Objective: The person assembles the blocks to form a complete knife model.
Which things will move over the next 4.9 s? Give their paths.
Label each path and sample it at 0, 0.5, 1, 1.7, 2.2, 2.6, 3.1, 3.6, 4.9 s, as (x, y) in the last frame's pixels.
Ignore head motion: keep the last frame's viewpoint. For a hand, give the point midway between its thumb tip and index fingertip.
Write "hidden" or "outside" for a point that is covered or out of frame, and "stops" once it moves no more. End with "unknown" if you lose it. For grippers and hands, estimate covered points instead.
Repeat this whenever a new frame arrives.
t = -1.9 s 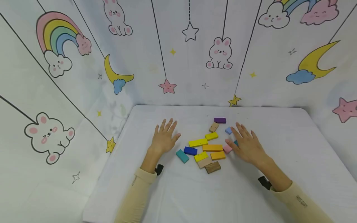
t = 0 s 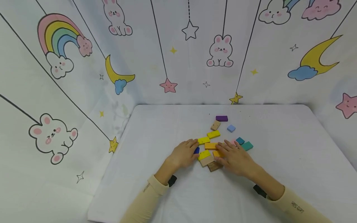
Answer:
long yellow block: (200, 141) (200, 141) (196, 139) (191, 138) (188, 138) (187, 137) (186, 136) (184, 134) (182, 128)
long orange block: (215, 146) (215, 146) (214, 146) (211, 144) (209, 142) (207, 141) (204, 138) (202, 135) (199, 129)
short yellow block: (214, 134) (214, 134) (214, 134) (214, 134) (214, 134) (214, 134) (214, 133) (213, 131) (211, 126)

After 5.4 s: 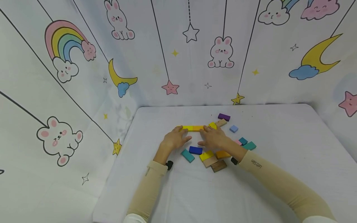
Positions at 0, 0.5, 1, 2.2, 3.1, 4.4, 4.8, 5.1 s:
right hand: (200, 137) (200, 137) (201, 135) (211, 135) stops

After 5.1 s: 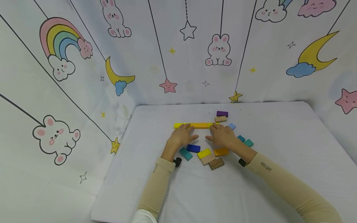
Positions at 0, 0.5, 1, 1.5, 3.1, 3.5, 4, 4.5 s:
light wooden block: (220, 119) (220, 119) (220, 119) (220, 119) (225, 123) stops

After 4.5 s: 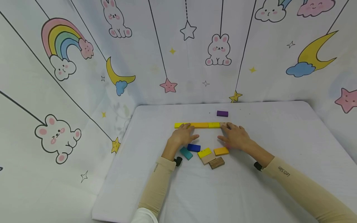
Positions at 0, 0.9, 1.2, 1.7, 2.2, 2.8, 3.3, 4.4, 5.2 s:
teal block: (245, 145) (245, 145) (245, 145) (245, 145) (245, 145) (246, 145) (247, 144) (252, 141) (251, 133)
right hand: (222, 132) (223, 132) (227, 132) (235, 139) (240, 144) (242, 147) (243, 151) (250, 150) (249, 140)

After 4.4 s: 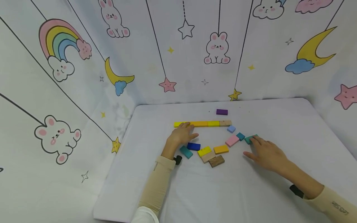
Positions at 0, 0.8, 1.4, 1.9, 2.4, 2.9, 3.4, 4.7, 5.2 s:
teal block: (252, 139) (250, 131) (246, 126) (242, 124) (238, 123) stops
right hand: (250, 148) (249, 138) (245, 132) (240, 129) (237, 128) unknown

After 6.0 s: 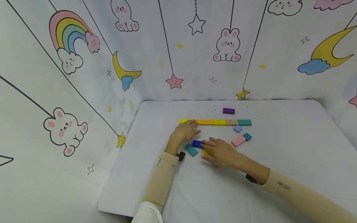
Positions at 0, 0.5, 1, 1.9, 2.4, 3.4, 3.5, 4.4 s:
dark blue block: (199, 144) (203, 141) (205, 138) (209, 133) (210, 131) (210, 128) stops
right hand: (203, 152) (207, 149) (209, 147) (212, 142) (213, 138) (213, 135) unknown

